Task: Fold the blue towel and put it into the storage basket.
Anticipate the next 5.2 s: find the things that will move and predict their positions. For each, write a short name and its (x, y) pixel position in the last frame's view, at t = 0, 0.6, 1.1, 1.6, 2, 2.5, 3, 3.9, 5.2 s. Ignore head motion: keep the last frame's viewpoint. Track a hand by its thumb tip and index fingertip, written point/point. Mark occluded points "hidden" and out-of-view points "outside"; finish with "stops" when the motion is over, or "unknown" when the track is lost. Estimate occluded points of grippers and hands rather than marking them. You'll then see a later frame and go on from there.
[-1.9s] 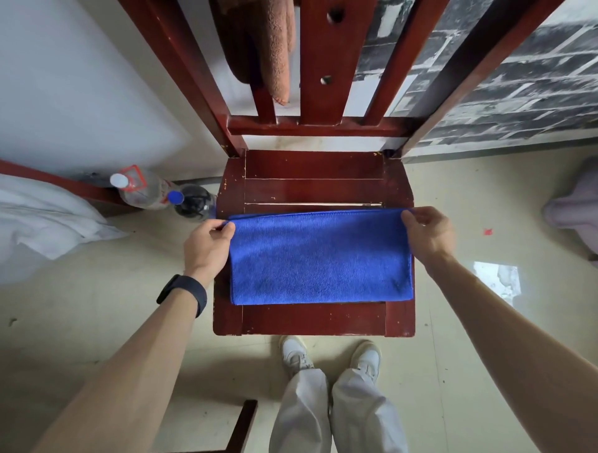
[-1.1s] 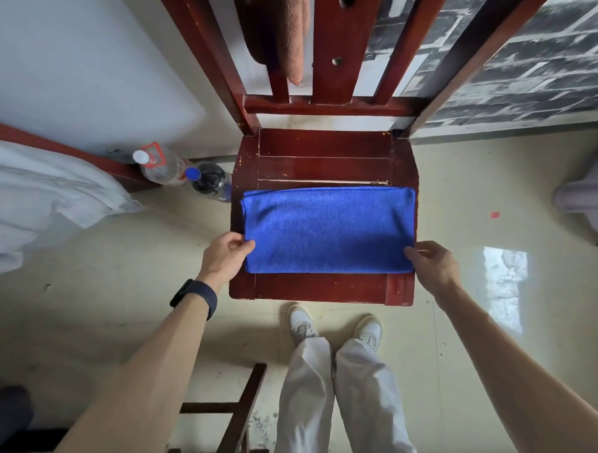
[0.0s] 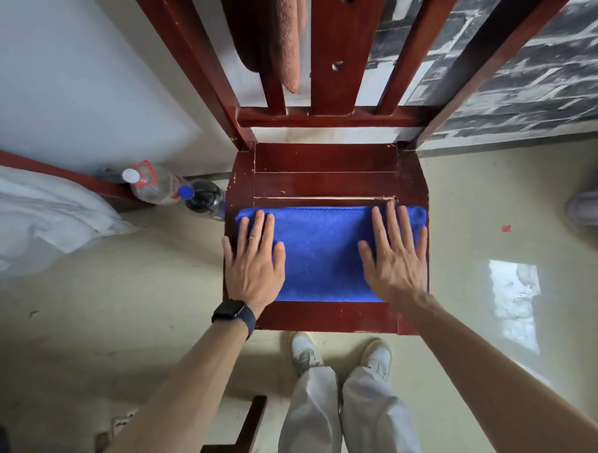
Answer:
blue towel: (328, 254) (332, 254) (330, 279) (337, 299) (341, 331) (331, 287) (331, 281) (329, 277) hidden
left hand: (279, 246)/(269, 220) (287, 252)/(291, 219) (326, 354)/(301, 352) (336, 392)/(331, 392) (314, 415)/(298, 410) (284, 265)/(281, 269) (279, 250)/(277, 254) (321, 288)/(307, 255) outside
right hand: (365, 243)/(378, 212) (407, 247)/(411, 227) (382, 362)/(387, 363) (399, 382)/(402, 388) (409, 413)/(416, 401) (370, 252)/(372, 257) (369, 228)/(371, 241) (341, 276)/(349, 242) unknown

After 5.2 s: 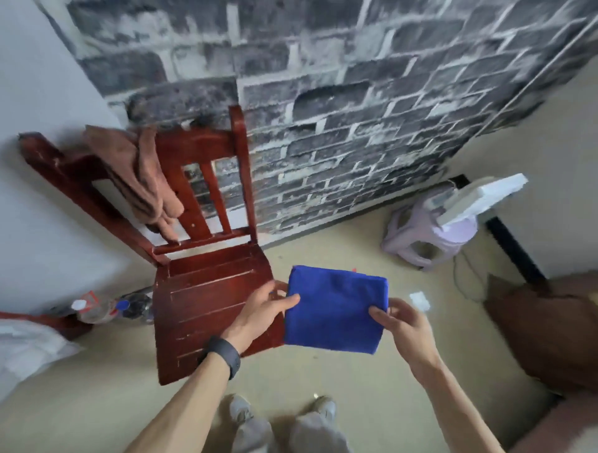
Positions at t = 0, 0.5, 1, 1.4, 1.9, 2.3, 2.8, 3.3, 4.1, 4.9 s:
blue towel: (335, 309) outside outside outside outside outside outside outside outside hidden
left hand: (298, 294)/(295, 292) outside outside outside outside outside outside outside outside outside
right hand: (371, 309)/(371, 307) outside outside outside outside outside outside outside outside outside

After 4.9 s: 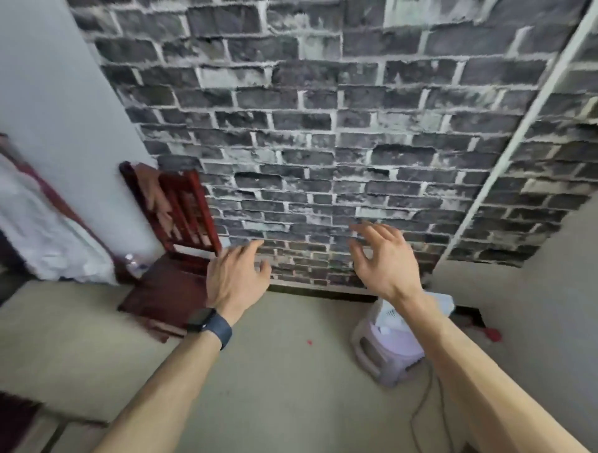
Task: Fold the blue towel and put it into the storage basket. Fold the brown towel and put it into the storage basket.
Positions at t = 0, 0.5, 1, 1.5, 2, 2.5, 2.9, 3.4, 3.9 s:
brown towel: (154, 196) (154, 196) (154, 196) (154, 196) (140, 182) (122, 157) (117, 214) (92, 236) (80, 230)
left hand: (265, 260)/(262, 242) (82, 233)/(86, 223) (90, 209)/(97, 205) (106, 189)/(113, 183) (123, 189)/(130, 173) (103, 137)/(112, 149) (99, 182)/(105, 180) (71, 190)/(83, 192) (56, 199)/(67, 194)
right hand: (354, 241)/(352, 232) (155, 204)/(158, 204) (137, 184)/(141, 188) (134, 187)/(147, 191) (133, 164)/(130, 162) (82, 125)/(74, 120) (93, 201)/(100, 217) (103, 210)/(107, 221) (68, 192)/(67, 193)

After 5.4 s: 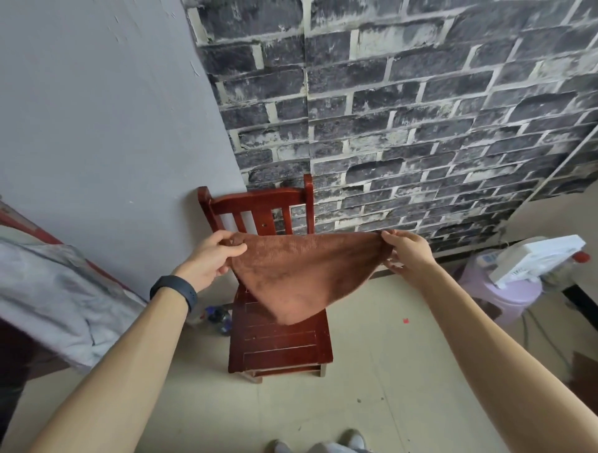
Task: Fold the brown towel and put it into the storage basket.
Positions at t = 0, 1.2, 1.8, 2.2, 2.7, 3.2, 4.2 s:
brown towel: (304, 271) (294, 376) (280, 370) (275, 336) (280, 308) (283, 310) (277, 295)
left hand: (246, 248)/(243, 239) (240, 383)/(243, 375) (214, 387)/(216, 386) (225, 313)/(227, 314) (245, 277)/(241, 272) (250, 351)/(243, 351) (236, 304)/(236, 304)
right hand: (380, 235)/(382, 235) (363, 341)/(360, 339) (350, 364)/(346, 361) (331, 300)/(331, 300) (310, 271)/(316, 264) (316, 347)/(324, 351) (319, 287)/(318, 289)

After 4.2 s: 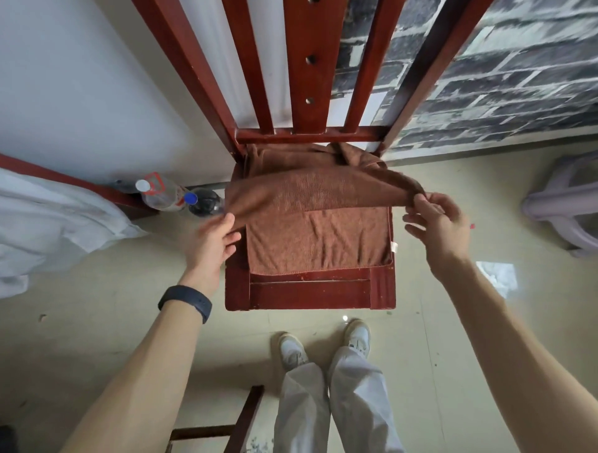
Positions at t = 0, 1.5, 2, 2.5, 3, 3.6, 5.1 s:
brown towel: (320, 207) (320, 211) (323, 335) outside (343, 407) (323, 293) (317, 275)
left hand: (233, 216)/(233, 215) (242, 265)/(244, 263) (174, 329)/(186, 331) (129, 434)/(139, 436) outside/(159, 446) (120, 250)/(113, 255) (243, 265)/(241, 265)
right hand: (416, 201)/(417, 205) (403, 256)/(407, 256) (483, 321)/(477, 314) (541, 417)/(553, 414) outside/(547, 437) (558, 242)/(573, 235) (402, 262)/(397, 260)

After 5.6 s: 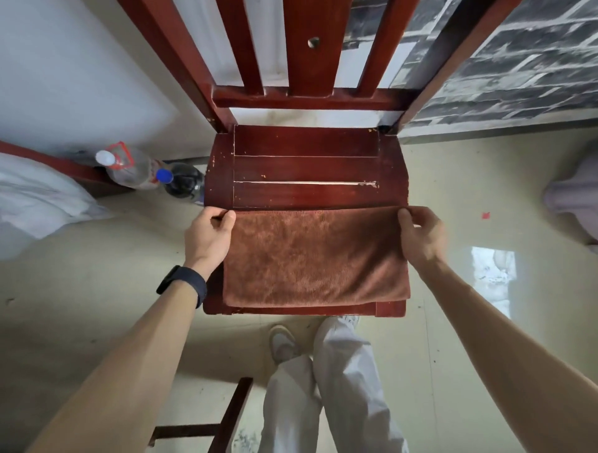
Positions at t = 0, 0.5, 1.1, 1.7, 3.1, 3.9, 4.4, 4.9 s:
brown towel: (316, 258) (316, 256) (321, 253) (321, 243) (326, 276) (324, 265) stops
left hand: (229, 211)/(226, 212) (232, 214)/(219, 210) (280, 245)/(261, 213) (315, 312)/(293, 306) (284, 252)/(282, 258) (303, 257)/(282, 229) (311, 269)/(301, 232) (290, 252)/(275, 252)
right hand: (404, 211)/(402, 211) (401, 208)/(414, 206) (371, 242)/(377, 208) (387, 304)/(386, 293) (370, 241)/(372, 244) (360, 238)/(375, 226) (333, 258)/(343, 226) (360, 249)/(374, 254)

